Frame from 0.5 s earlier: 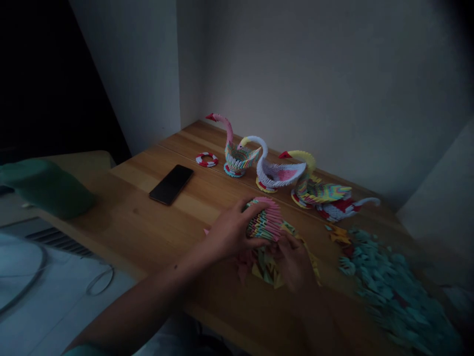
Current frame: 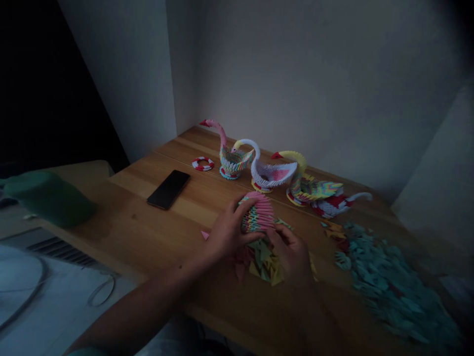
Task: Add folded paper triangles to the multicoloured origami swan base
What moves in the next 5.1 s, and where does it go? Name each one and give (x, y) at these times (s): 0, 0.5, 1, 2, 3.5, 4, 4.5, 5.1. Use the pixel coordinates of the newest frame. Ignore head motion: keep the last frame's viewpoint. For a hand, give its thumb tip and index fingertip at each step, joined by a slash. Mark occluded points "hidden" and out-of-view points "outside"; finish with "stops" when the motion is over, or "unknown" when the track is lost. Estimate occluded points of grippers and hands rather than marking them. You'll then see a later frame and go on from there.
multicoloured origami swan base: (257, 214) (233, 213) (228, 213) (244, 212) (223, 197) (212, 185) (210, 183) (234, 200)
pink folded paper triangle: (205, 235) (205, 235) (205, 235) (205, 235) (205, 235) (205, 235) (236, 232) (281, 226)
left hand: (264, 237)/(257, 200) (221, 194)/(242, 203) (219, 198)/(236, 204) (229, 197)/(247, 207) (203, 187)/(226, 186) (196, 176)/(212, 172) (193, 175)/(210, 172) (221, 188)/(236, 190)
right hand: (268, 227)/(264, 229) (238, 222)/(241, 218) (229, 219)/(233, 220) (241, 219)/(245, 209) (276, 215)/(267, 208) (232, 245)/(227, 246) (215, 233)/(215, 237) (283, 227)/(281, 226)

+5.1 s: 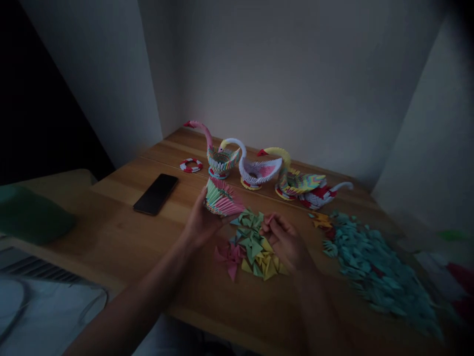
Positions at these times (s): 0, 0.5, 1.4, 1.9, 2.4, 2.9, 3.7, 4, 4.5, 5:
multicoloured origami swan base: (221, 199) (229, 203) (232, 207) (232, 207) (234, 209) (237, 214) stops
pink folded paper triangle: (267, 221) (268, 223) (269, 226) (266, 222) (268, 226) (270, 228) (266, 233) (262, 235) (259, 234) (258, 232)
left hand: (207, 187)/(223, 188) (216, 192)/(229, 194) (219, 195)/(231, 197) (220, 194)/(233, 197) (223, 196)/(235, 199) (231, 201)/(237, 195) (239, 208)/(236, 197) stops
right hand: (269, 220)/(268, 220) (271, 218)/(267, 230) (271, 218)/(265, 226) (267, 222)/(263, 225) (274, 227)/(266, 223) (274, 230)/(269, 225) (268, 233)/(266, 233) (262, 232)/(261, 234) (258, 232)/(258, 234) (258, 231)/(259, 232)

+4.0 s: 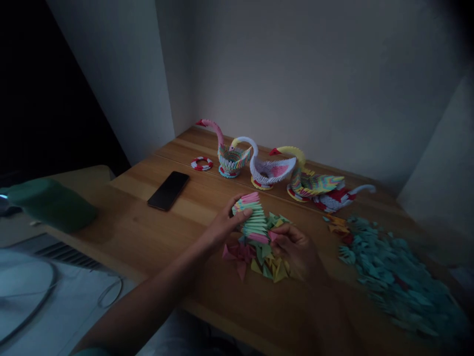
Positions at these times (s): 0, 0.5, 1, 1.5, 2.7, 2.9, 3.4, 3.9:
left hand: (252, 209)/(249, 197) (253, 209)/(249, 196) (253, 209)/(248, 196) (254, 211)/(248, 196) (253, 214)/(244, 191) (254, 215)/(244, 191) (261, 230)/(249, 191) (260, 229)/(250, 191)
right hand: (274, 234)/(272, 236) (269, 233)/(269, 235) (269, 232)/(270, 234) (268, 231)/(269, 232) (264, 231)/(265, 228) (264, 231)/(264, 227) (270, 232)/(270, 229) (269, 232)/(269, 228)

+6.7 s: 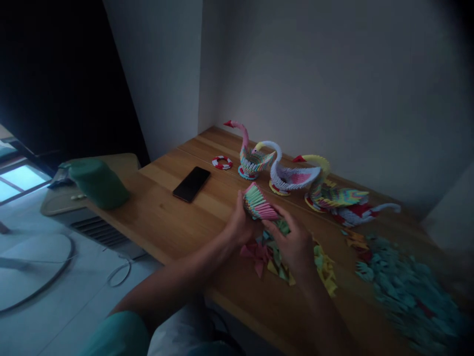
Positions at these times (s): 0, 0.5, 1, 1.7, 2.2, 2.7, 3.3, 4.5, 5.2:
multicoloured origami swan base: (259, 205) (263, 204) (262, 204) (262, 209) (249, 195) (250, 194) (268, 206) (261, 202) (260, 201)
pink folded paper triangle: hidden hidden hidden hidden hidden (260, 237) (284, 230) (304, 228) (302, 227)
right hand: (263, 219)/(268, 205) (270, 205)/(267, 202) (269, 203)/(264, 196) (268, 205)/(266, 213) (273, 236)/(266, 235) (261, 234)/(257, 237) (286, 226)/(279, 222) (308, 223)/(300, 226) (307, 224)/(299, 229)

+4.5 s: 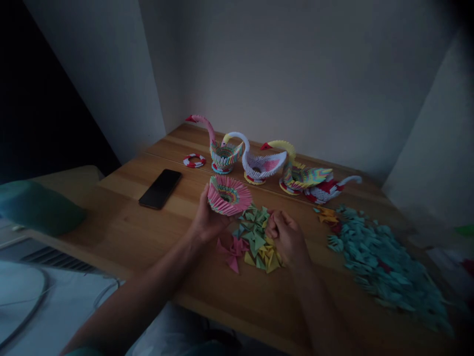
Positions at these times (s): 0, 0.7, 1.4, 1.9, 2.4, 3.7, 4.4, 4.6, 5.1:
multicoloured origami swan base: (229, 196) (228, 196) (229, 196) (232, 199) (234, 201) (244, 207) (247, 208) (247, 208) (260, 260)
pink folded paper triangle: (271, 216) (269, 215) (273, 215) (274, 211) (272, 210) (271, 219) (269, 219) (271, 217) (286, 218)
left hand: (210, 184)/(230, 186) (212, 184)/(229, 185) (213, 185)/(230, 186) (217, 186)/(233, 188) (221, 187)/(236, 192) (252, 219)/(239, 186) (255, 228)/(243, 188) (256, 229)/(244, 188) (250, 288)/(269, 221)
right hand: (273, 210)/(269, 214) (272, 212)/(268, 217) (277, 213)/(275, 214) (274, 214)/(274, 212) (272, 211)/(268, 214) (274, 218)/(270, 215) (271, 219)/(268, 215) (274, 218)/(271, 214) (288, 216)/(282, 215)

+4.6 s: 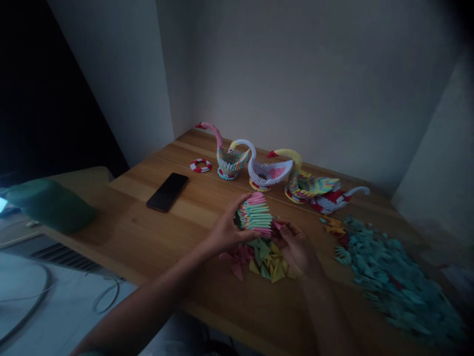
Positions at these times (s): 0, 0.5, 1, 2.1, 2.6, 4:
multicoloured origami swan base: (254, 215) (267, 268) (272, 275) (270, 267) (271, 266) (269, 263)
pink folded paper triangle: (278, 225) (293, 227) (282, 230) (282, 231) (280, 229) (276, 234)
left hand: (263, 236)/(251, 194) (256, 297)/(276, 229) (264, 308)/(282, 231) (265, 299)/(280, 229) (266, 301)/(280, 227) (264, 291)/(277, 235)
right hand: (281, 226)/(277, 222) (295, 225)/(289, 224) (284, 228)/(280, 229) (282, 227)/(278, 230) (282, 227)/(276, 230) (276, 231)/(274, 230)

